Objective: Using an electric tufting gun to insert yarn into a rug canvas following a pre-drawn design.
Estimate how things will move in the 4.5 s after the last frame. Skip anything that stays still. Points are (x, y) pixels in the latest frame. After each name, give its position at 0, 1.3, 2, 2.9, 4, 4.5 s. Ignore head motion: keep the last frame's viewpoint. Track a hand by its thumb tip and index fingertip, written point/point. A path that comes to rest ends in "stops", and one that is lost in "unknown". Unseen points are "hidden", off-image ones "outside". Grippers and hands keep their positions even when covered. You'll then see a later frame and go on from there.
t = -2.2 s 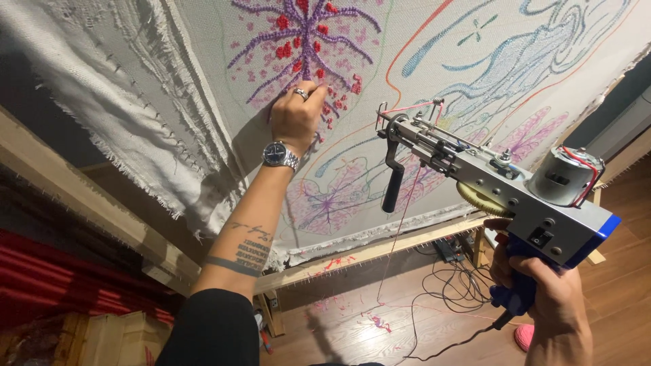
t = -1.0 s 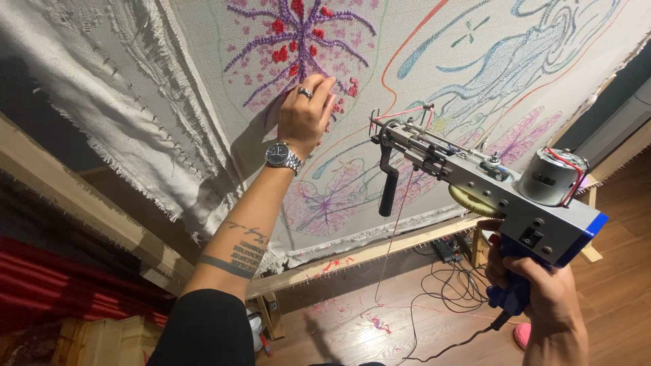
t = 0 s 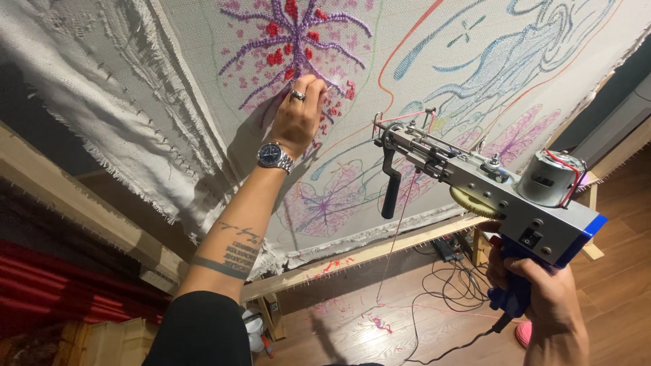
silver and blue electric tufting gun: (506, 197) (504, 199) (509, 203) (486, 210) (459, 219) (444, 210)
strand of pink yarn: (401, 216) (401, 216) (401, 216) (377, 237) (366, 234) (356, 230)
left hand: (322, 91)/(324, 85) (327, 106)/(332, 69) (335, 142)/(334, 101) (390, 199)/(389, 191) (382, 201)/(378, 203) (373, 197)/(368, 197)
right hand: (511, 266)/(501, 240) (512, 268)/(498, 235) (518, 274)/(499, 238) (509, 271)/(499, 256) (467, 276)/(458, 250) (450, 268)/(432, 228)

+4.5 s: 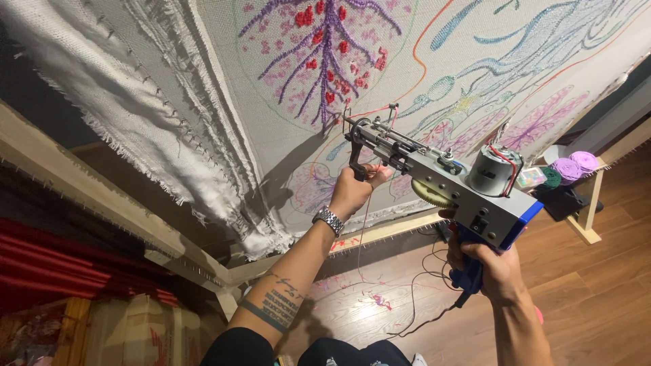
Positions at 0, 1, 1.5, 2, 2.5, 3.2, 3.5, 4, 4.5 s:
silver and blue electric tufting gun: (463, 193) (399, 173) (395, 177) (403, 166) (404, 166) (393, 170) (401, 175) (399, 180) (399, 169)
strand of pink yarn: (367, 208) (354, 196) (354, 191) (364, 187) (353, 182) (351, 108) (353, 119) (353, 129) (372, 194)
left hand: (387, 176)/(380, 176) (357, 151)/(356, 149) (335, 144)/(339, 144) (357, 141)/(354, 145) (352, 144)/(343, 140) (345, 136)/(349, 136) (350, 141)/(350, 144) (347, 148)/(347, 145) (355, 144)/(352, 140)
right hand: (467, 253)/(450, 212) (416, 223)/(420, 216) (408, 215)/(418, 192) (412, 211)/(416, 199) (388, 207)/(385, 194) (418, 210)/(414, 176) (442, 198)/(427, 158) (441, 197)/(426, 159) (404, 217)/(405, 197)

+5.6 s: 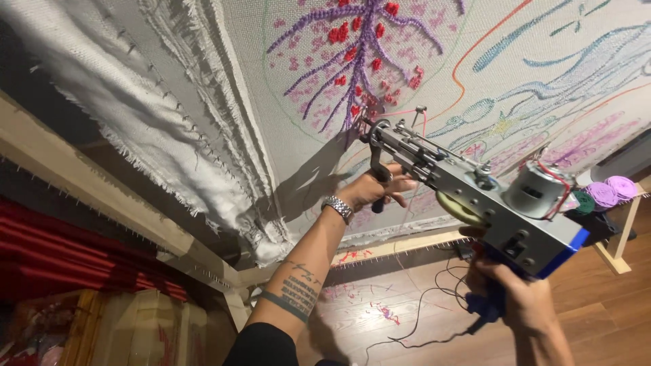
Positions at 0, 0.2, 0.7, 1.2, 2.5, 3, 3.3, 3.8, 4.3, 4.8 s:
silver and blue electric tufting gun: (490, 208) (516, 222) (520, 226) (492, 222) (423, 180) (418, 180) (430, 183) (430, 191) (438, 170) (445, 176)
strand of pink yarn: (404, 219) (415, 236) (423, 247) (405, 244) (389, 204) (380, 116) (368, 115) (368, 124) (409, 208) (407, 206)
left hand: (410, 185)/(406, 182) (427, 192)/(420, 200) (428, 198)/(430, 199) (416, 198)/(420, 196) (378, 155)/(369, 159) (374, 155)/(368, 160) (380, 153)/(375, 154) (361, 142)/(379, 156) (385, 148)/(382, 147) (388, 150)/(387, 147)
right hand: (484, 267)/(479, 253) (514, 284)/(511, 274) (514, 290)/(508, 266) (488, 278)/(477, 248) (413, 242)/(416, 219) (420, 243)/(426, 215) (480, 236)/(463, 179) (484, 212)/(465, 179) (450, 218)/(451, 208) (440, 223)/(438, 212)

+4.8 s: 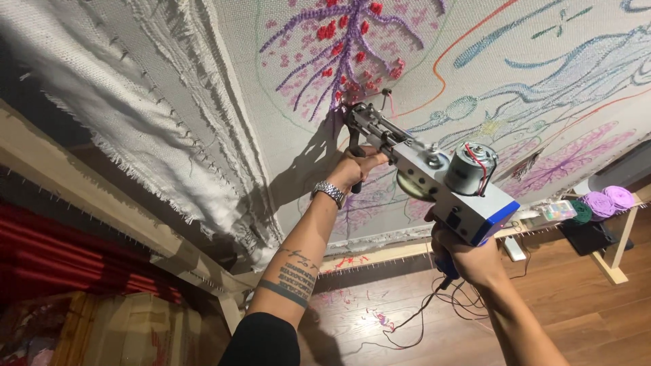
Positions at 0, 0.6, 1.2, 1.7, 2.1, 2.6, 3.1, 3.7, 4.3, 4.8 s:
silver and blue electric tufting gun: (442, 188) (512, 214) (559, 244) (565, 261) (569, 259) (557, 260) (556, 258) (552, 268) (568, 279) (567, 279)
strand of pink yarn: (403, 219) (417, 237) (455, 278) (455, 278) (455, 278) (455, 278) (455, 278) (455, 278) (453, 291) (446, 291)
left hand: (385, 159)/(385, 156) (422, 193)/(409, 176) (419, 202)/(420, 169) (354, 139)/(355, 119) (360, 133)/(357, 130) (356, 142)/(356, 142) (360, 148)/(359, 139) (417, 221)/(417, 195) (457, 232)/(459, 232) (453, 241)/(460, 242)
right hand: (436, 237)/(434, 225) (522, 278)/(519, 255) (555, 313)/(556, 265) (557, 335)/(558, 306) (561, 337)/(561, 303) (550, 333)/(545, 300) (553, 334)/(546, 297) (559, 346)/(547, 314) (570, 347)/(561, 322) (572, 350)/(564, 322)

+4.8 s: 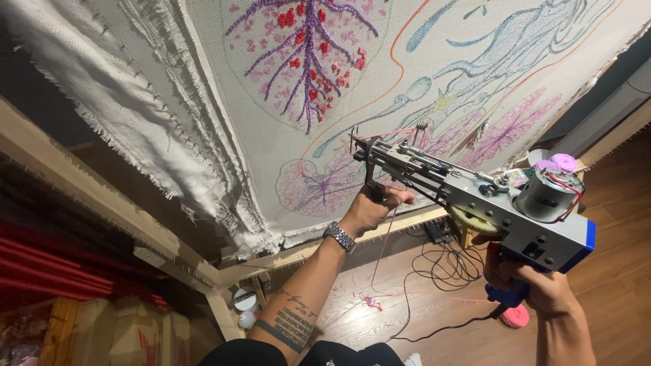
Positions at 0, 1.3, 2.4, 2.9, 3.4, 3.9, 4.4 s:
silver and blue electric tufting gun: (498, 213) (500, 211) (367, 135) (385, 174) (381, 187) (366, 174) (384, 177)
strand of pink yarn: (390, 226) (389, 226) (454, 276) (472, 230) (503, 150) (494, 290) (494, 290)
left hand: (406, 197)/(413, 199) (403, 197)/(410, 189) (306, 136)/(311, 148) (338, 167)/(335, 175) (331, 177)/(325, 186) (313, 181)/(311, 191) (316, 188)/(324, 196)
right hand: (506, 271)/(499, 250) (510, 270)/(501, 252) (479, 313)/(501, 311) unknown

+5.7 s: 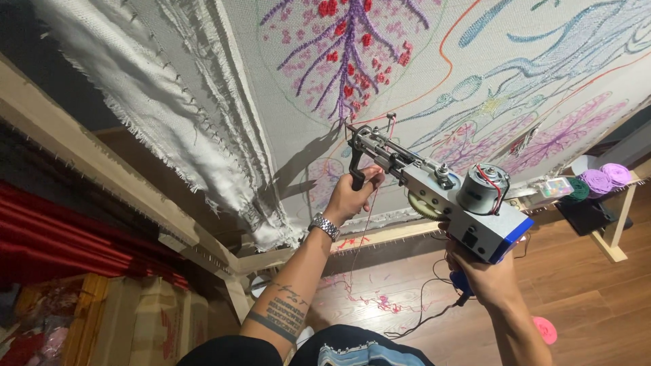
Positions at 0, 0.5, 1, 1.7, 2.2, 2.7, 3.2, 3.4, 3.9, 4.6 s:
silver and blue electric tufting gun: (448, 198) (439, 198) (393, 184) (381, 178) (391, 179) (455, 197) (478, 205) (482, 207) (480, 210) (483, 216)
strand of pink yarn: (368, 216) (364, 216) (354, 210) (349, 201) (353, 198) (372, 215) (375, 222) (376, 223) (379, 225) (374, 232)
left hand: (374, 184)/(381, 172) (368, 182)/(374, 171) (348, 160)/(344, 163) (328, 147)/(318, 159) (335, 149)/(316, 159) (379, 177)/(382, 171) (392, 183)/(390, 186) (393, 186)/(389, 190) (393, 191)/(397, 187) (388, 210)/(388, 211)
right hand: (450, 247)/(452, 225) (439, 243)/(438, 222) (395, 225)/(397, 217) (376, 229)/(375, 215) (384, 229)/(386, 213) (450, 245)/(448, 224) (478, 260)/(480, 237) (480, 261)/(483, 238) (482, 266)/(482, 251) (485, 272)/(485, 250)

